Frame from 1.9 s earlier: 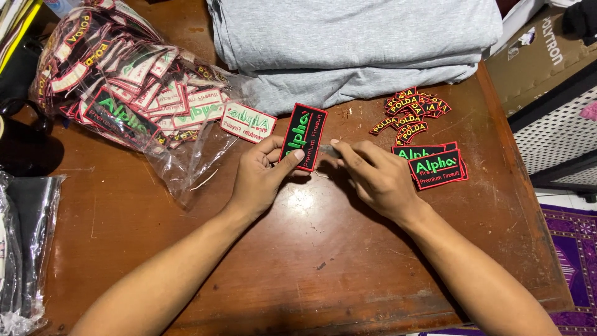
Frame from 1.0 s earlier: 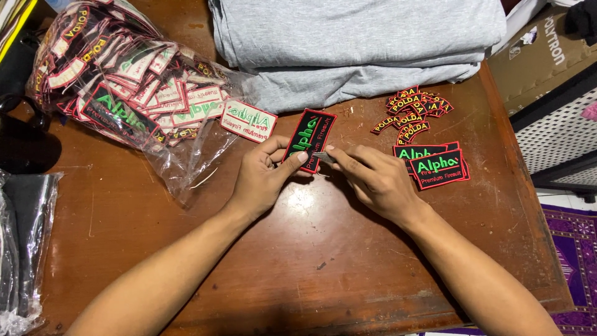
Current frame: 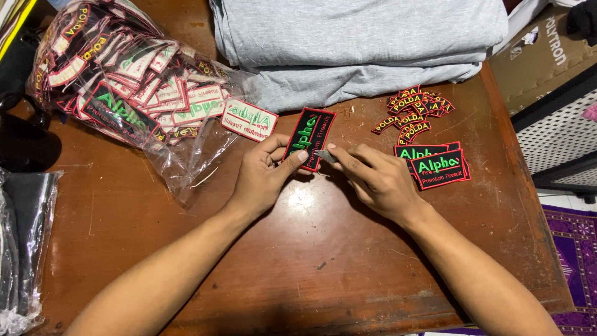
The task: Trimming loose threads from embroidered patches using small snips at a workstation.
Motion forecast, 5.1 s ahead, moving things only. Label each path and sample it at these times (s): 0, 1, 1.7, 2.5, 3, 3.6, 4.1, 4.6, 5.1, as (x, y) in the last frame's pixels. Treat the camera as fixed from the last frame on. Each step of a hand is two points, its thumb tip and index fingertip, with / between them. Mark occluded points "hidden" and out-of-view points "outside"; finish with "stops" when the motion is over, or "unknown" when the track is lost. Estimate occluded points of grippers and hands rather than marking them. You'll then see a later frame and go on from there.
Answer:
black Alpha patch with red border: (309, 139) (308, 137) (318, 147) (315, 173) (309, 171) (313, 180) (314, 183) stops
yellow-handled thread snips: (337, 161) (337, 160) (352, 185) (357, 189) (359, 162) (351, 160) (351, 163) stops
left hand: (306, 153)/(305, 143) (305, 153)/(301, 136) (324, 172)/(324, 149) (327, 179)/(325, 164) (315, 168)/(314, 159) (321, 176)/(322, 169) stops
right hand: (342, 167)/(331, 152) (340, 165)/(331, 151) (326, 178)/(327, 148) (333, 175)/(328, 170) (341, 168)/(342, 136) (344, 170)/(336, 157) (342, 176)/(334, 162) stops

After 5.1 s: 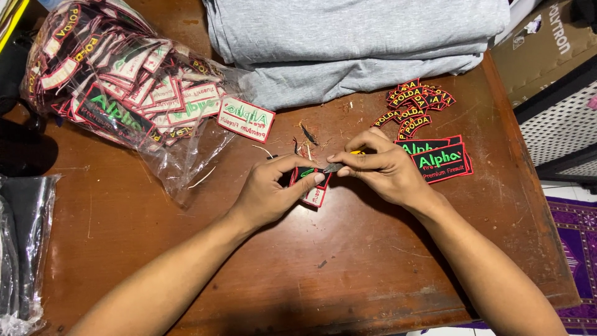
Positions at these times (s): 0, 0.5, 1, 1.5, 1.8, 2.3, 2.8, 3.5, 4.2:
black Alpha patch with red border: (311, 184) (311, 183) (311, 175) (311, 169) (310, 169) (307, 170) stops
yellow-handled thread snips: (348, 161) (349, 160) (359, 140) (357, 146) (355, 149) (352, 153) (351, 155) (350, 153) (345, 152)
left hand: (318, 177)/(320, 170) (319, 177)/(321, 170) (318, 172)/(320, 158) (318, 173)/(317, 148) (318, 173)/(315, 148) (320, 171)/(321, 159) (317, 170)/(317, 157) (318, 171)/(316, 159) (312, 168)/(311, 157)
right hand: (338, 173)/(332, 161) (338, 171)/(331, 159) (349, 148)/(348, 124) (345, 155)/(343, 137) (345, 155)/(340, 140) (342, 160)/(337, 145) (340, 163)/(336, 149) (341, 163)/(336, 147) (336, 160)/(333, 143)

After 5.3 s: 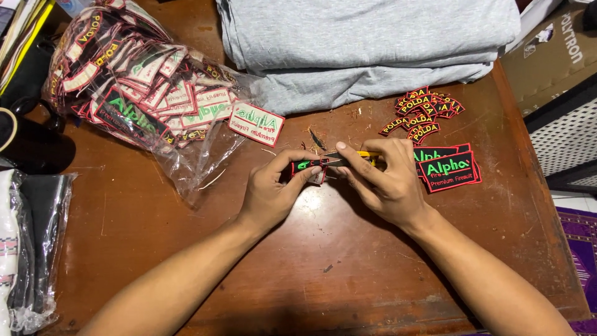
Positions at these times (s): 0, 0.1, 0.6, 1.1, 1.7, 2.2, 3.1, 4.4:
right hand: (344, 166)/(338, 147) (343, 166)/(337, 147) (345, 167)/(339, 151) (338, 168)/(329, 150) (344, 167)/(336, 151) (344, 165)/(337, 149) (343, 168)/(336, 150) (352, 175)/(338, 159)

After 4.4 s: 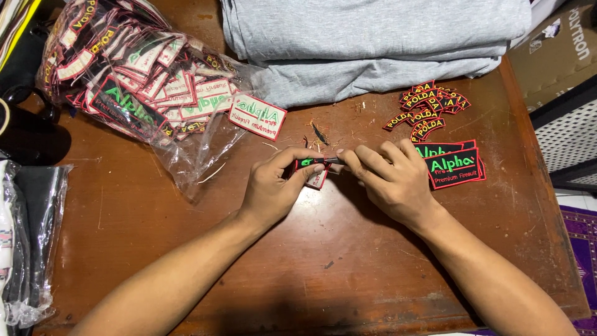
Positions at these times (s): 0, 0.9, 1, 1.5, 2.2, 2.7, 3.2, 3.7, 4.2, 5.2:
yellow-handled thread snips: (351, 161) (350, 161) (350, 160) (351, 160) (363, 147) (360, 154) (356, 159) (355, 158) stops
left hand: (320, 167)/(320, 157) (322, 164)/(322, 151) (320, 167)/(320, 154) (322, 165)/(320, 153) (323, 167)/(321, 155) (327, 168)/(325, 147) (321, 164)/(320, 146) (320, 165)/(319, 146) (321, 165)/(319, 147) (325, 163)/(323, 144)
right hand: (356, 171)/(343, 155) (351, 160)/(342, 153) (350, 160)/(341, 153) (351, 161)/(342, 154) (360, 151)/(353, 137) (356, 158)/(351, 142) (352, 161)/(342, 147) (354, 162)/(339, 144) (355, 162)/(339, 147) (354, 168)/(336, 150)

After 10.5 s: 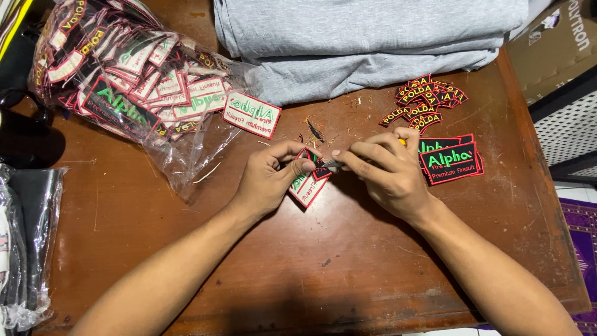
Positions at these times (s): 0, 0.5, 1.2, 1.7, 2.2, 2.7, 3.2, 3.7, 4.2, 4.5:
left hand: (317, 160)/(319, 149) (315, 155)/(319, 143) (317, 157)/(320, 149) (318, 158)/(320, 150) (318, 158)/(320, 152) (315, 156)/(319, 147) (317, 158)/(321, 149) (318, 158)/(320, 150) (316, 154)/(319, 145) (306, 149)/(318, 145)
right hand: (347, 161)/(337, 157) (345, 160)/(335, 153) (347, 168)/(333, 157) (349, 170)/(335, 158) (348, 170)/(336, 160) (348, 159)/(336, 155) (344, 160)/(332, 155) (342, 162)/(332, 157) (344, 163)/(336, 157) (361, 159)/(355, 127)

